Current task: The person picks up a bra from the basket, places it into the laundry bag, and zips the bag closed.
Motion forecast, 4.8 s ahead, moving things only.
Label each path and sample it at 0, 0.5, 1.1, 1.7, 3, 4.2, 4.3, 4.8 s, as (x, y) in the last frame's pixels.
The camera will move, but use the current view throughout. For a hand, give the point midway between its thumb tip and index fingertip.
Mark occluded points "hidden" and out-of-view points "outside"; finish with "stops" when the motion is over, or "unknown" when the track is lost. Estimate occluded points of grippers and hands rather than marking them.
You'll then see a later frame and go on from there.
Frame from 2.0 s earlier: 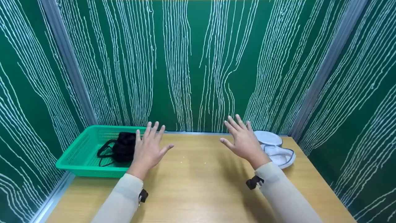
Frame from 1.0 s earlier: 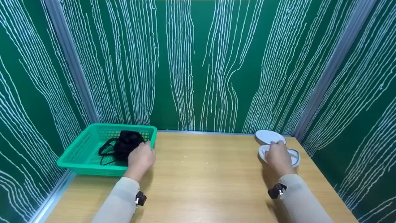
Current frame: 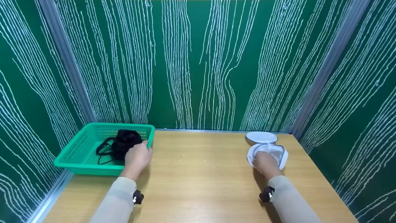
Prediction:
white mesh laundry bag: (267, 152) (254, 153) (235, 156) (218, 158) (213, 161) (213, 163) stops
left hand: (157, 142) (156, 142) (157, 142) (157, 143) (145, 139) (135, 159) (134, 157) (131, 151)
right hand: (263, 161) (248, 162) unknown

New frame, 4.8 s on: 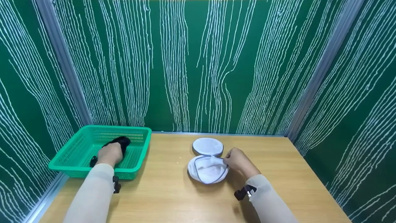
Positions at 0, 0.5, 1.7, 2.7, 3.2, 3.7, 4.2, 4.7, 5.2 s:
black bra: (120, 144) (123, 127) (203, 138) (201, 165) (203, 162) (197, 159) stops
white mesh laundry bag: (208, 166) (206, 166) (202, 168) (200, 164) (199, 166) (198, 165) (197, 159) (197, 165) (196, 163)
left hand: (128, 153) (134, 132) (208, 137) (206, 172) (213, 157) (191, 152) (191, 139) (188, 147) (187, 146)
right hand: (234, 162) (231, 161) (227, 161) (225, 148) (222, 148) (222, 149) (225, 143) (224, 149) (225, 138)

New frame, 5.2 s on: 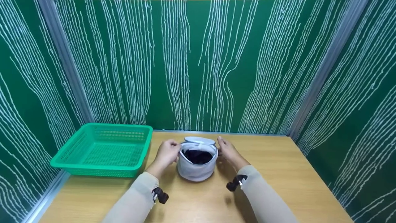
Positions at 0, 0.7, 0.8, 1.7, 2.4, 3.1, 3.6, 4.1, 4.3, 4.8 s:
left hand: (188, 145) (187, 146) (187, 146) (185, 147) (184, 147) (185, 146) (188, 149) (190, 141) (194, 139) (198, 144)
right hand: (227, 137) (220, 139) (221, 139) (226, 132) (221, 136) (220, 148) (219, 145) stops

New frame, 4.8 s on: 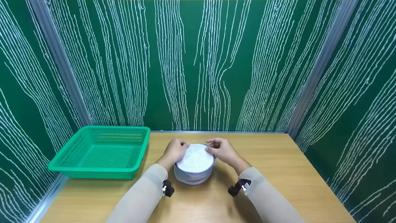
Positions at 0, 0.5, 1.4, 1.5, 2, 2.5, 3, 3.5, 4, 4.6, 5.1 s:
left hand: (196, 143) (196, 142) (195, 140) (194, 140) (193, 140) (193, 142) (188, 142) (191, 141) (201, 142) (205, 143) (200, 142)
right hand: (214, 145) (212, 136) (202, 140) (202, 140) (205, 142) (209, 142) (214, 142) (215, 140) (212, 140) stops

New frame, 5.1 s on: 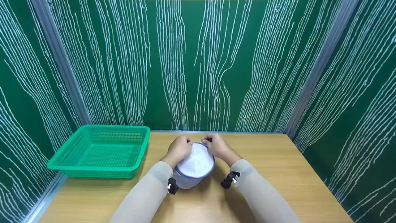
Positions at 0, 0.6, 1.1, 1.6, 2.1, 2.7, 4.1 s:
left hand: (200, 142) (190, 145) (190, 144) (201, 139) (207, 141) (203, 141) (190, 143)
right hand: (210, 141) (214, 141) (215, 138) (214, 138) (212, 139) (212, 140) (219, 139)

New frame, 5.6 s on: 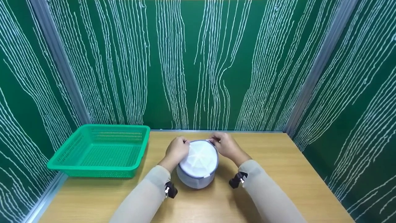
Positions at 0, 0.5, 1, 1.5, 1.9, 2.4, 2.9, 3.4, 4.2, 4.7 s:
left hand: (196, 141) (197, 141) (207, 139) (206, 141) (202, 141) (197, 142) (197, 141) (205, 142) (201, 142) (195, 142)
right hand: (217, 140) (218, 140) (216, 141) (214, 141) (217, 142) (220, 143) (218, 144) (215, 142) (219, 144) (221, 147)

